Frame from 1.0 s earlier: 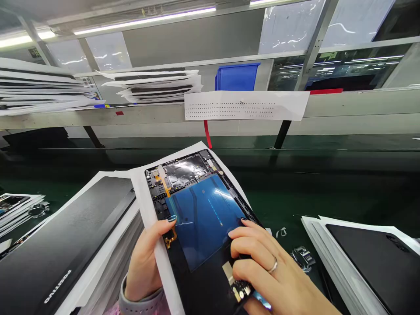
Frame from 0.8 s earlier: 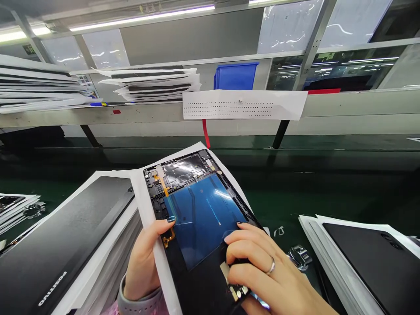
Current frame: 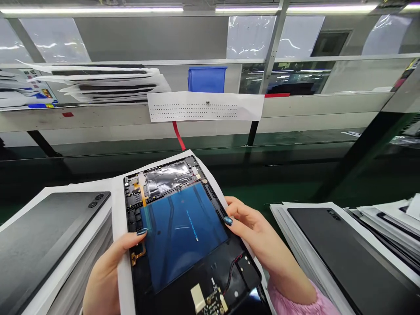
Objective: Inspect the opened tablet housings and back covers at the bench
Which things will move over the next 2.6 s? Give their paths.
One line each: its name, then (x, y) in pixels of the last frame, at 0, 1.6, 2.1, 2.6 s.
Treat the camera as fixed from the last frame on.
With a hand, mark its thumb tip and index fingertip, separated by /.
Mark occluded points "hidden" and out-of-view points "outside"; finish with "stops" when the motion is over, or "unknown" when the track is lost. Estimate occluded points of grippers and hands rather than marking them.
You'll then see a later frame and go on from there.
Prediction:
opened tablet housing with blue panel on white sheet: (184, 236) (192, 239) (190, 241) (192, 244)
right hand: (222, 216)/(229, 229) (226, 223)/(235, 233) (229, 216)/(233, 232) (228, 210)/(225, 196)

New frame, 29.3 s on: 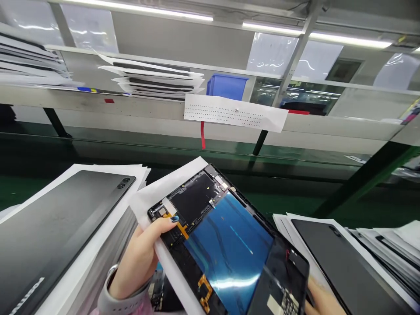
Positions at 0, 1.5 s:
opened tablet housing with blue panel on white sheet: (226, 247) (218, 231)
left hand: (180, 219)/(179, 198) (186, 206)/(195, 199)
right hand: (293, 279)/(284, 264) (251, 219)/(248, 202)

